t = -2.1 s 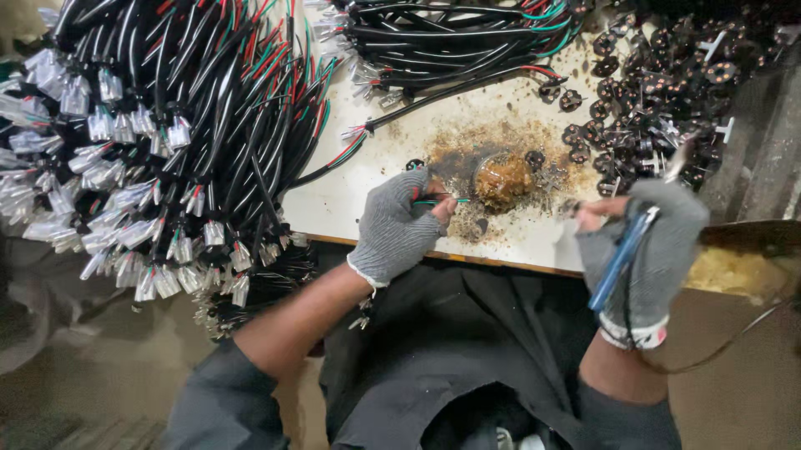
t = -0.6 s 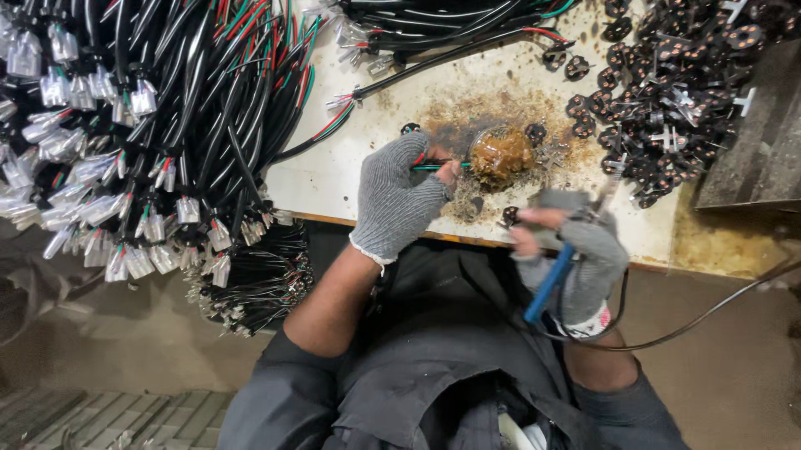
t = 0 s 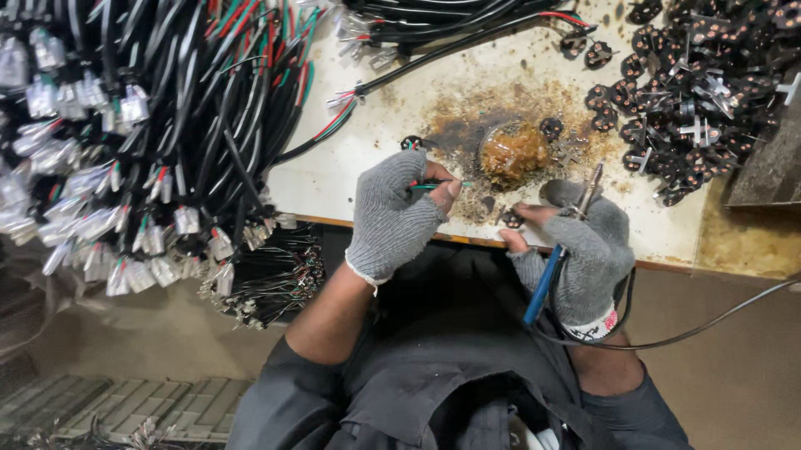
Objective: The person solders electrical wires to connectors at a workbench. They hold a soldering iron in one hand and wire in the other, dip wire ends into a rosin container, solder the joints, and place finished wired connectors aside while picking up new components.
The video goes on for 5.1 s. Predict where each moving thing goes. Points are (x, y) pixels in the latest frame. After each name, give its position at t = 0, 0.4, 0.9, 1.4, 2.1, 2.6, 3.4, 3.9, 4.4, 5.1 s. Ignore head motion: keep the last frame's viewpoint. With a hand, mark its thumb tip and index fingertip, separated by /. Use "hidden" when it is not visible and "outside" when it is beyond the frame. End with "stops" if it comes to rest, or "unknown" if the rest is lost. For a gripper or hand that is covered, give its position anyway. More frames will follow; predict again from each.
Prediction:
blue-handled soldering iron: (559, 247) (564, 252) (557, 252) (551, 253) (560, 312) (553, 322) (543, 328) (551, 322) (540, 324) (550, 307)
bunch of black cables with red and green wires: (418, 188) (430, 166) (436, 164) (408, 224) (451, 270) (461, 271) (466, 272) (465, 268) stops
round black connector: (512, 219) (505, 222) (501, 224) (498, 221) (487, 232) stops
left hand: (454, 184)/(447, 186) (468, 167)/(450, 165) (472, 168)/(454, 166) (434, 227)/(424, 220) (472, 269)/(459, 257) (479, 261)/(463, 257) (482, 279)/(466, 257) (480, 262)/(466, 252) (479, 262)/(464, 252) (482, 256)/(468, 247)
right hand: (503, 229)/(527, 205) (509, 233)/(522, 213) (501, 231)/(519, 213) (497, 236)/(516, 221) (524, 302)/(542, 280) (520, 310)/(527, 300) (517, 312)/(525, 308) (524, 308)/(522, 289) (517, 313)/(515, 304) (521, 291)/(527, 278)

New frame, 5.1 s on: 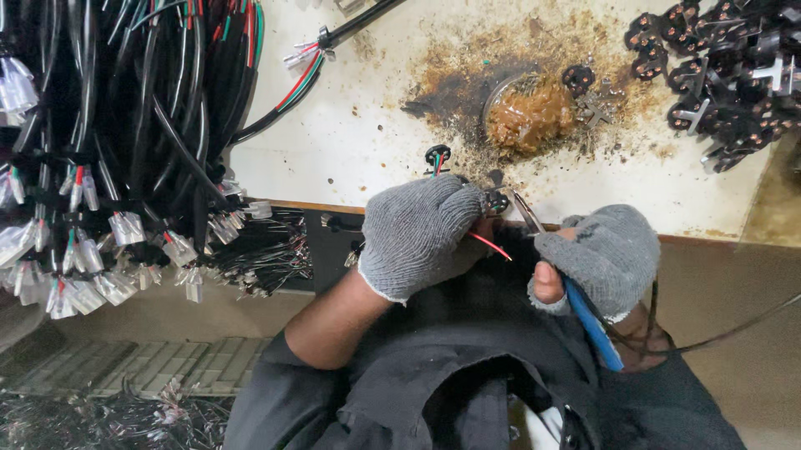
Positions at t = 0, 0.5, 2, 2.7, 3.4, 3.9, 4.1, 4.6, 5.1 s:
blue-handled soldering iron: (566, 278) (556, 281) (583, 248) (592, 251) (592, 237) (594, 227) (585, 211) stops
bunch of black cables with red and green wires: (472, 233) (471, 231) (448, 213) (484, 221) (483, 224) (473, 232) (464, 226) (455, 216) (472, 219)
round black connector: (496, 202) (496, 202) (522, 220) (525, 209) (504, 193) (506, 195) (499, 191) (495, 177) (501, 177)
left hand: (490, 224)/(474, 215) (487, 227)/(470, 217) (470, 222)/(473, 215) (484, 241)/(496, 225) (465, 243)/(488, 220) (496, 246)/(482, 234) (493, 248)/(481, 236) (489, 232)/(472, 225) (494, 236)/(480, 223)
right hand: (533, 260)/(540, 246) (522, 258)/(522, 247) (502, 235)/(520, 233) (505, 234)/(521, 227) (503, 234)/(522, 229) (511, 246)/(529, 231) (506, 236)/(533, 212) (513, 237)/(536, 199) (510, 232)/(544, 203)

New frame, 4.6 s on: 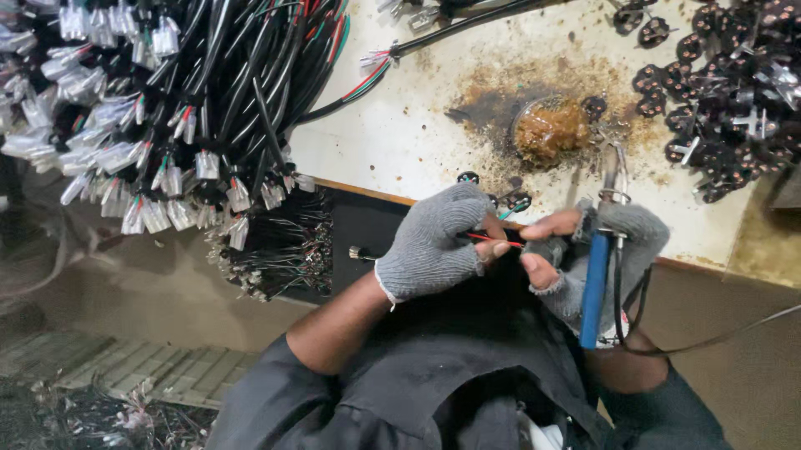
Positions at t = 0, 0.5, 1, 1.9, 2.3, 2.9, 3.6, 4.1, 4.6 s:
blue-handled soldering iron: (601, 241) (598, 246) (595, 246) (590, 260) (611, 258) (592, 259) (588, 265) (648, 240) (644, 244)
bunch of black cables with red and green wires: (476, 236) (490, 242) (486, 240) (501, 248) (502, 247) (495, 247) (490, 247) (466, 140) (468, 145)
round black connector: (518, 201) (523, 202) (519, 206) (518, 214) (518, 212) (513, 195) (499, 201) (487, 94) (484, 96)
left hand: (505, 254)/(490, 246) (509, 258)/(498, 245) (506, 251)/(494, 247) (506, 256)/(492, 248) (506, 256)/(489, 247) (501, 257)/(496, 245) (505, 262)/(494, 254) (498, 146)/(481, 146) (500, 147)/(483, 147)
right hand: (527, 258)/(550, 229) (523, 259)/(556, 237) (517, 258)/(534, 236) (511, 263)/(531, 252) (533, 256)/(551, 250) (517, 258)/(573, 239) (522, 263)/(575, 250) (574, 208)/(622, 214) (571, 217)/(591, 221)

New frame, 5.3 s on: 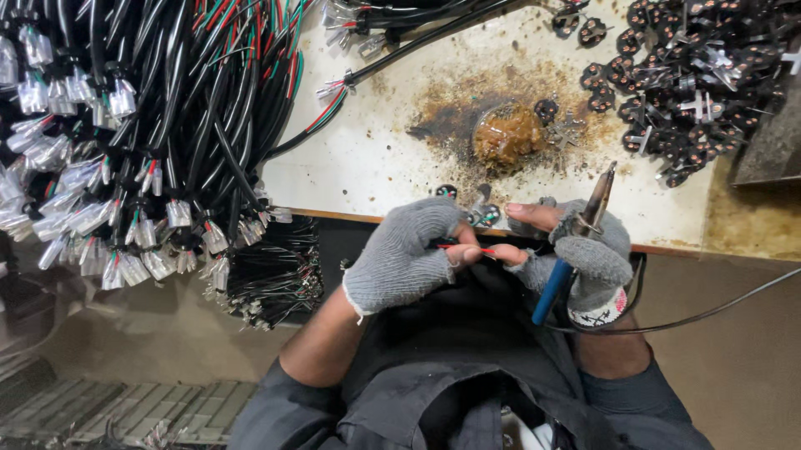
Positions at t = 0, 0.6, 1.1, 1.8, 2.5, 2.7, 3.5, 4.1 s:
blue-handled soldering iron: (573, 247) (544, 228) (548, 232) (542, 239) (548, 254) (552, 299) (546, 307) (555, 302)
bunch of black cables with red and green wires: (451, 246) (459, 223) (464, 221) (467, 219) (466, 219) (470, 221) (475, 229) (474, 227)
left hand: (473, 258)/(462, 250) (477, 232)/(459, 224) (482, 224)/(469, 218) (477, 225)/(470, 221) (488, 220)/(462, 228) (483, 227)/(468, 230) (489, 233)/(474, 236) (490, 231)/(474, 234)
right hand: (493, 250)/(518, 210) (498, 225)/(512, 210) (499, 229)/(508, 204) (489, 228)/(504, 210) (499, 254)/(515, 224) (514, 293)/(525, 261) (525, 301)/(522, 279) (530, 288)/(527, 271)

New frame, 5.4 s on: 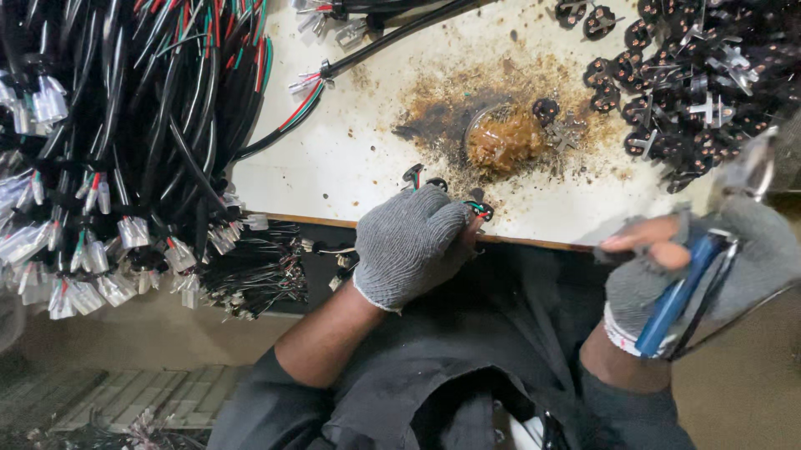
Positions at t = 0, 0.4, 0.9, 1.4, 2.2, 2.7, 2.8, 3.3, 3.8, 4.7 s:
blue-handled soldering iron: (708, 246) (711, 208) (571, 234) (550, 259) (568, 244) (578, 248) (578, 246) (626, 219) (568, 216) (551, 221)
bunch of black cables with red and green wires: (461, 212) (465, 213) (467, 213) (468, 213) (460, 209) (513, 288) (518, 284) (461, 230) outside hidden
round black connector: (482, 211) (485, 212) (487, 212) (487, 212) (479, 202) (522, 215) (525, 215) (576, 231) hidden hidden
round black connector: hidden (628, 152) (518, 214) (519, 208) (514, 205) stops
left hand: (478, 220)/(460, 225) (481, 221)/(461, 229) (484, 223)/(460, 230) (481, 226)/(465, 226) (468, 218)/(459, 218) (502, 306)/(528, 288) (502, 303)/(527, 288) (425, 252)/(430, 221) (530, 93)/(575, 35) (191, 123)/(151, 130)
right hand: (645, 245)/(710, 217) (627, 181)/(732, 165) (522, 213)/(533, 204) (519, 256)/(516, 240) (500, 224)/(521, 207) (516, 275)/(518, 232) (526, 269)/(522, 233) (542, 237)/(593, 197) (538, 184)/(560, 181) (502, 213)/(520, 200)

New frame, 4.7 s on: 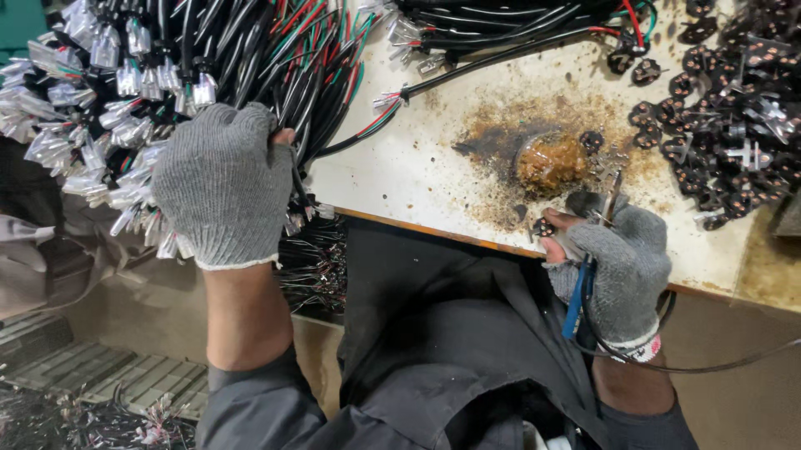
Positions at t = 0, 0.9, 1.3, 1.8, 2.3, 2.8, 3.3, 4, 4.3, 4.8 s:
blue-handled soldering iron: (591, 256) (618, 267) (621, 273) (624, 270) (626, 293) (606, 270) (588, 268) (598, 293) (585, 323) (583, 336)
bunch of black cables with red and green wires: (283, 144) (520, 270) (528, 267) (516, 273) (521, 262) (474, 180) (475, 182) (515, 247) (519, 255) (522, 260)
left hand: (288, 132)/(259, 133) (502, 299)/(507, 271) (524, 272)/(512, 273) (526, 293)/(524, 268) (530, 273)/(517, 262) (498, 187)/(487, 175) (499, 194)/(484, 183) (519, 260)/(511, 244) (521, 266)/(506, 248) (524, 272)/(509, 253)
right hand: (543, 244)/(562, 233) (549, 264)/(616, 246) (548, 268)/(565, 263) (547, 275)/(615, 247) (542, 264)/(573, 263) (554, 247)/(571, 238) (544, 254)/(549, 228) (556, 315)/(579, 267) (554, 312)/(567, 296) (555, 318)/(557, 304)

